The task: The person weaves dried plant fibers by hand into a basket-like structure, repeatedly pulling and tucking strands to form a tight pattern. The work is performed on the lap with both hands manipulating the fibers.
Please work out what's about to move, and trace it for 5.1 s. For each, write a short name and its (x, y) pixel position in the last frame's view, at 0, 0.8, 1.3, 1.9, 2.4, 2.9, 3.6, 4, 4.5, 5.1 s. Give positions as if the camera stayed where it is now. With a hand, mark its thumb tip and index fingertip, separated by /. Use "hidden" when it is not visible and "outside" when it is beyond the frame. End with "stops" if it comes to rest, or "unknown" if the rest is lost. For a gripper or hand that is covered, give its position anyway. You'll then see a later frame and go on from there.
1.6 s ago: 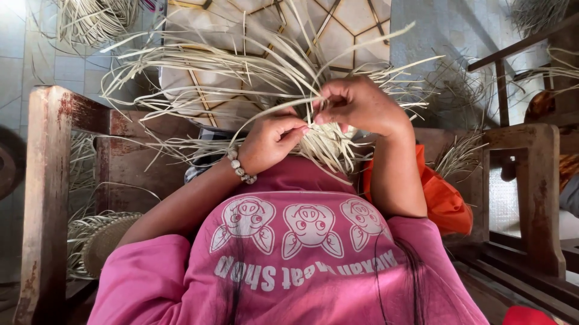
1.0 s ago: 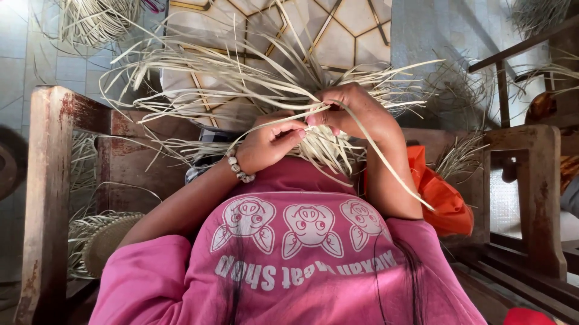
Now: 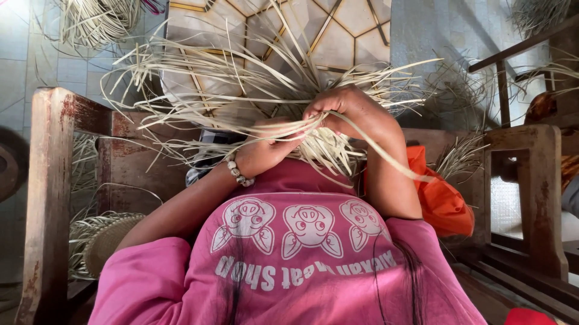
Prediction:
partly woven straw basket with loose strands: (326, 140) (330, 134) (321, 132) (324, 134) (323, 136) (334, 106) (328, 112) (332, 104) (328, 112) (330, 98)
left hand: (311, 132)/(314, 127) (307, 126)/(309, 129) (300, 125)/(298, 126) (307, 132)/(310, 127) (303, 132)/(301, 127) (299, 122)/(300, 121) (299, 116)/(298, 114) (306, 112)/(306, 104) (298, 112)/(299, 103) (303, 106)/(304, 97)
right hand: (309, 120)/(307, 117) (309, 105)/(309, 103) (327, 117)/(319, 112) (307, 104)/(306, 101) (309, 118)/(311, 116) (312, 138)/(310, 137) (342, 124)/(340, 121) (310, 132)/(319, 119) (377, 88)/(391, 80) (316, 118)/(321, 104)

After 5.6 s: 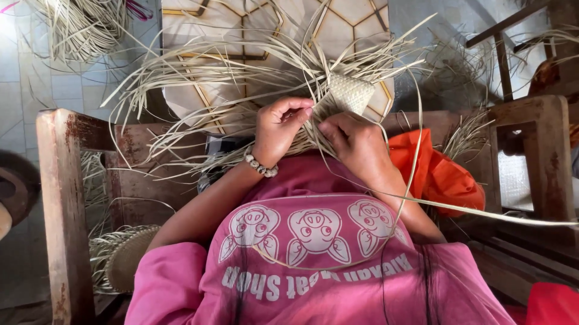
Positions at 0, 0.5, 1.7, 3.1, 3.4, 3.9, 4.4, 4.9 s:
partly woven straw basket with loose strands: (340, 101) (353, 84) (348, 74) (328, 118) (319, 122) (316, 122) (323, 126) (334, 111)
left hand: (311, 110)/(311, 100) (327, 102)/(330, 92) (310, 90)/(309, 83) (307, 112)/(297, 114) (298, 105)/(295, 110) (287, 106)/(288, 100) (300, 115)/(293, 121) (295, 113)/(297, 110)
right hand: (321, 123)/(321, 123) (320, 115)/(331, 110) (323, 100)/(325, 94) (317, 49)/(306, 46) (303, 93)/(294, 95) (294, 105)/(292, 100) (276, 81)/(282, 80) (314, 126)/(309, 124)

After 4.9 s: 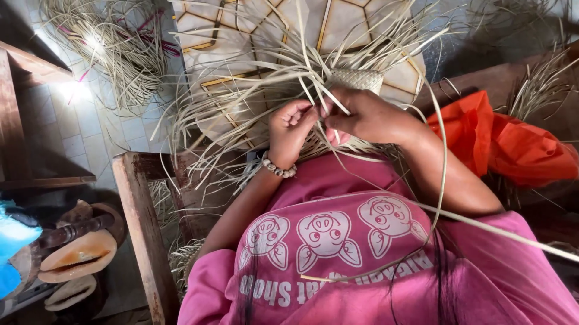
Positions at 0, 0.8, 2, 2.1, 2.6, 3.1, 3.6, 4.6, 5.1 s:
partly woven straw basket with loose strands: (349, 101) (345, 110) (348, 123) (348, 123) (346, 126) (342, 123) (345, 115) (340, 123) (347, 117)
left hand: (313, 111)/(314, 108) (313, 108)/(316, 110) (331, 119)/(327, 112) (330, 117)/(324, 112) (321, 109)/(322, 105) (315, 105)/(319, 98) (325, 111)/(323, 104) (320, 110)/(320, 103) (327, 100)/(327, 94)
right hand: (329, 122)/(324, 121) (326, 119)/(325, 127) (300, 82)/(301, 85) (300, 81)/(303, 90) (331, 122)/(329, 118) (331, 114)/(329, 124) (315, 84)/(299, 67) (326, 105)/(324, 102) (342, 104)/(347, 92)

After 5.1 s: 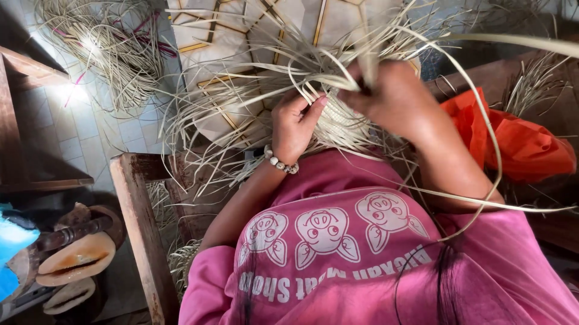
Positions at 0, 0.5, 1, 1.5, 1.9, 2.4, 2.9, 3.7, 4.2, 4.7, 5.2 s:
partly woven straw basket with loose strands: (344, 114) (344, 117) (342, 112) (345, 112) (338, 112) (337, 112) (337, 118) (342, 120) (338, 109) (337, 94) (344, 87)
left hand: (324, 97)/(324, 92) (316, 100)/(320, 89) (323, 102)/(325, 94) (323, 100)/(324, 90) (322, 97)/(324, 94) (322, 102)/(324, 96) (321, 97)/(323, 99) (332, 106)/(327, 103) (320, 97)/(319, 93) (321, 76)/(313, 87) (325, 73)/(309, 88)
right hand: (339, 100)/(344, 89) (331, 90)/(324, 95) (323, 82)/(349, 96) (328, 76)/(331, 65) (347, 101)/(342, 100) (343, 102)/(347, 86) (335, 116)/(347, 114) (335, 104)/(363, 106) (349, 94)/(346, 69) (419, 75)/(491, 11) (318, 124)/(355, 113)

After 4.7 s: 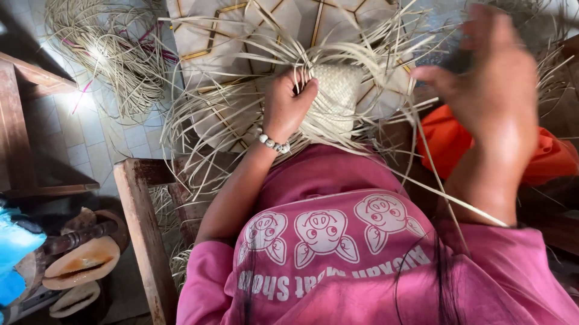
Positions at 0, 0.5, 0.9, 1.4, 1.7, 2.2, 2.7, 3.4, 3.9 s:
partly woven straw basket with loose strands: (331, 97) (337, 90) (325, 96) (332, 97) (329, 96) (331, 102) (341, 112) (342, 124) (343, 120)
left hand: (315, 80)/(307, 91) (319, 77)/(304, 91) (260, 45)/(257, 50) (125, 31)/(162, 51) (256, 105)/(264, 101) (300, 106)/(299, 104) (316, 119)/(314, 122) (308, 125)/(313, 122) (304, 127)/(307, 132)
right hand: (410, 77)/(477, 13) (313, 127)/(349, 116) (320, 135)/(339, 133) (355, 123)/(356, 127) (371, 140)/(375, 89) (366, 146)/(376, 136) (359, 97)/(353, 89) (331, 116)/(320, 111) (326, 113)/(324, 114)

